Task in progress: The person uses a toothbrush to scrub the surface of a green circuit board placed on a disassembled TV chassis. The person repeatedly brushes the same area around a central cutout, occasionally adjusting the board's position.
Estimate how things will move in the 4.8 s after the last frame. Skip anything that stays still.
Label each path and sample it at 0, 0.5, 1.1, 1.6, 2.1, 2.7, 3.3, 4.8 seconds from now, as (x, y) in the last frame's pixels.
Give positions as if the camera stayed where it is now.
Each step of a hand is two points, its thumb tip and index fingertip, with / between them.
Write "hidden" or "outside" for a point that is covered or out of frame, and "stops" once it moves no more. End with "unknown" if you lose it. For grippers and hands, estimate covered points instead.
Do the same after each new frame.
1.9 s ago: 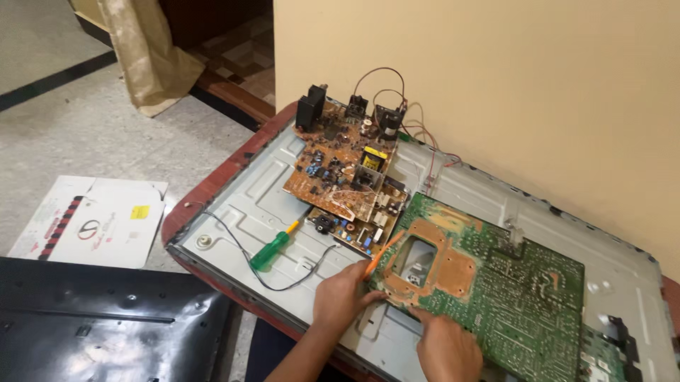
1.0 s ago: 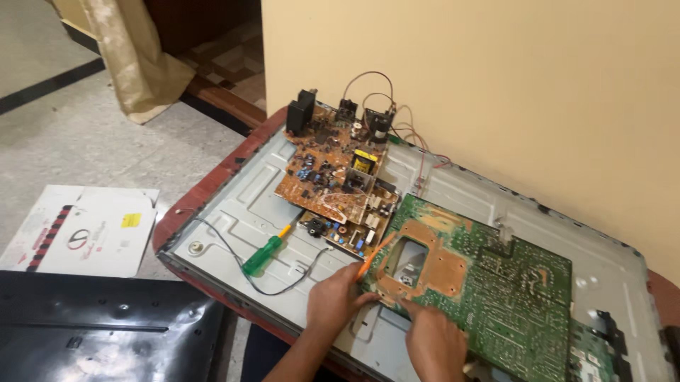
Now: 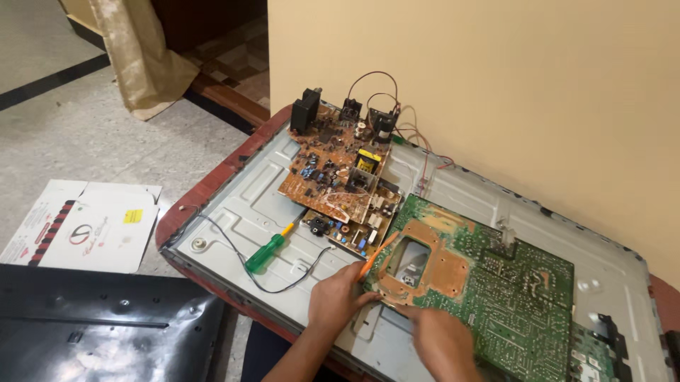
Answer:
orange toothbrush: (375, 257) (374, 254) (376, 254) (373, 253) (381, 261) (382, 303) (343, 287) (391, 263)
left hand: (380, 296)/(364, 267) (380, 296)/(360, 270) (380, 297)/(362, 270) (378, 294)/(362, 266) (379, 292)/(367, 264) (351, 310)/(368, 297) (319, 307)/(331, 290) (381, 277)/(380, 266)
right hand: (425, 327)/(400, 308) (433, 323)/(408, 306) (428, 328)/(408, 307) (427, 322)/(407, 305) (428, 310)/(413, 289) (441, 297)/(435, 280) (440, 296)/(435, 281) (422, 324)/(415, 316)

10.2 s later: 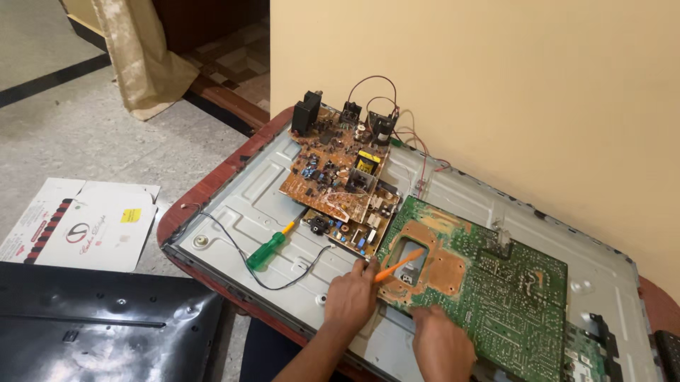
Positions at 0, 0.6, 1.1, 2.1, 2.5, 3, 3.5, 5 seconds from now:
orange toothbrush: (395, 266) (395, 267) (396, 268) (396, 267) (388, 266) (376, 261) (345, 287) (373, 253)
small red and black screwdriver: hidden hidden hidden hidden hidden (438, 296) (456, 293) (406, 280)
left hand: (374, 282)/(373, 259) (375, 283)/(374, 258) (375, 284)/(375, 260) (374, 282)/(372, 258) (372, 282)/(368, 257) (361, 282)/(361, 268) (318, 313)/(333, 287) (364, 276)/(362, 251)
right hand: (423, 320)/(410, 311) (416, 310)/(408, 309) (418, 315)/(408, 309) (417, 311)/(408, 305) (410, 292)/(405, 286) (445, 296)/(434, 275) (451, 291)/(445, 280) (386, 277)/(390, 276)

